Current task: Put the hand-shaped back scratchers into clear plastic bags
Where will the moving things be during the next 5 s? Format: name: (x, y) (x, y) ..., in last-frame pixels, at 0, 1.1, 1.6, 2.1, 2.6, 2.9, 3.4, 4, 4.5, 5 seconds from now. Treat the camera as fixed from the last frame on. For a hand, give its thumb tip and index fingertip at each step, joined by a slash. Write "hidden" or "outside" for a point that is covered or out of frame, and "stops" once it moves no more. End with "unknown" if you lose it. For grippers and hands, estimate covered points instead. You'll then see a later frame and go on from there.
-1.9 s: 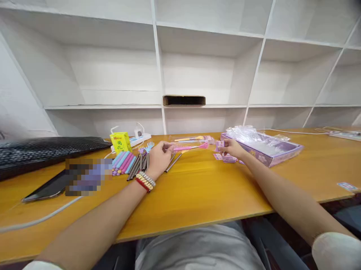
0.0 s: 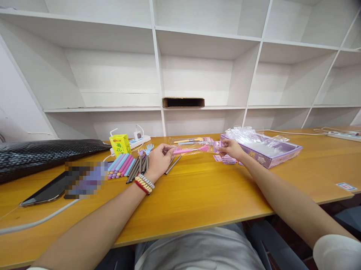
right hand: (215, 150)/(220, 146) (217, 149)/(220, 148) (215, 150)/(220, 148) (215, 152)/(219, 151) (215, 151)/(215, 150) (214, 151)/(213, 149) (215, 152)/(213, 150) (214, 155)/(212, 151) (215, 155)/(215, 151) (217, 148)/(219, 148)

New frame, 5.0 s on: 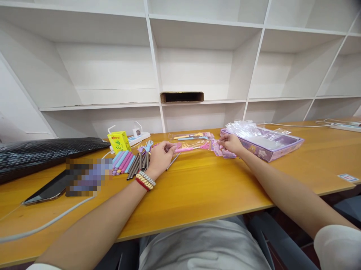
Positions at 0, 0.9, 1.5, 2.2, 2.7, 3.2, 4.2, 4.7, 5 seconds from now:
pink back scratcher in clear plastic bag with label: (195, 148) (194, 150) (197, 153) (193, 154) (190, 147) (191, 134) (194, 135) (192, 137) (192, 137)
left hand: (176, 147)/(174, 148) (177, 148)/(175, 149) (181, 152)/(179, 152) (177, 151)/(176, 148) (173, 144)/(169, 139) (174, 133)/(170, 132) (180, 135)/(175, 133) (181, 139)/(179, 136) (183, 155)/(178, 154)
right hand: (217, 143)/(219, 143) (215, 149)/(213, 144) (216, 147)/(217, 147) (214, 149)/(213, 150) (214, 141)/(211, 141) (208, 129)/(208, 130) (210, 132)/(212, 135) (209, 142)/(212, 139) (204, 150)/(206, 148)

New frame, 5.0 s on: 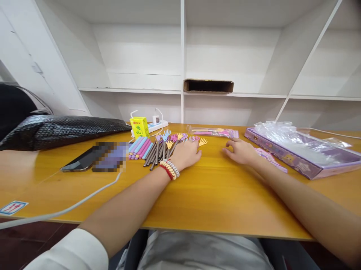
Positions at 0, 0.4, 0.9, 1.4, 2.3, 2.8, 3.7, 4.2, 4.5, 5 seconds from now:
yellow back scratcher with metal shaft: (196, 149) (196, 149) (196, 149) (196, 149) (201, 151) (207, 156) (197, 151) (194, 154) stops
left hand: (201, 149)/(196, 148) (219, 172)/(208, 172) (219, 172)/(208, 172) (218, 172)/(208, 171) (202, 157)/(197, 156) (206, 161)/(200, 164) (196, 156)/(191, 155) (185, 150)/(182, 149) stops
right hand: (224, 148)/(227, 146) (221, 156)/(222, 156) (223, 158)/(222, 157) stops

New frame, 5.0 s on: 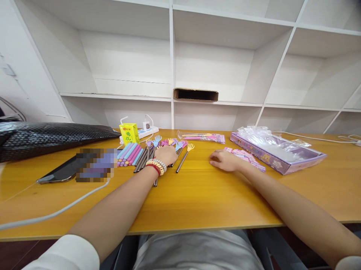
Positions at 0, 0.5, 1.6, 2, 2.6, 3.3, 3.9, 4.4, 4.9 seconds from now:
blue back scratcher with metal shaft: (175, 153) (194, 146) (205, 166) stops
left hand: (175, 154)/(172, 155) (193, 149)/(188, 149) (197, 158)/(195, 159) (169, 139)/(167, 141) (135, 143)/(124, 143) (139, 145)/(135, 145) stops
right hand: (212, 162)/(211, 161) (212, 162)/(207, 155) (208, 167)/(202, 161) stops

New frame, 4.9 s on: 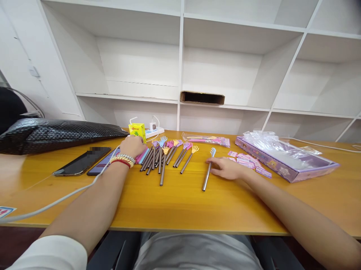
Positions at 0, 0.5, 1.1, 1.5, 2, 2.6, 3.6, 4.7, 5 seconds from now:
left hand: (146, 145)/(142, 144) (145, 144)/(141, 144) (144, 144)/(141, 143) (144, 144)/(140, 142) (161, 143)/(160, 143) (196, 143)/(196, 147) (202, 174)/(205, 172) (201, 169)/(197, 170) (202, 169)/(199, 166)

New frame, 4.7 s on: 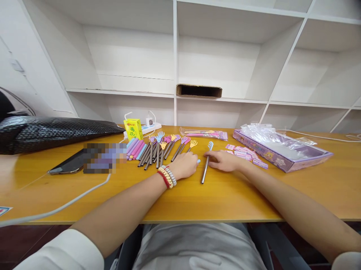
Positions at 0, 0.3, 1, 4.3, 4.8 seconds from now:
light blue handle sleeve: (198, 161) (198, 160) (198, 162) (190, 167) (190, 167)

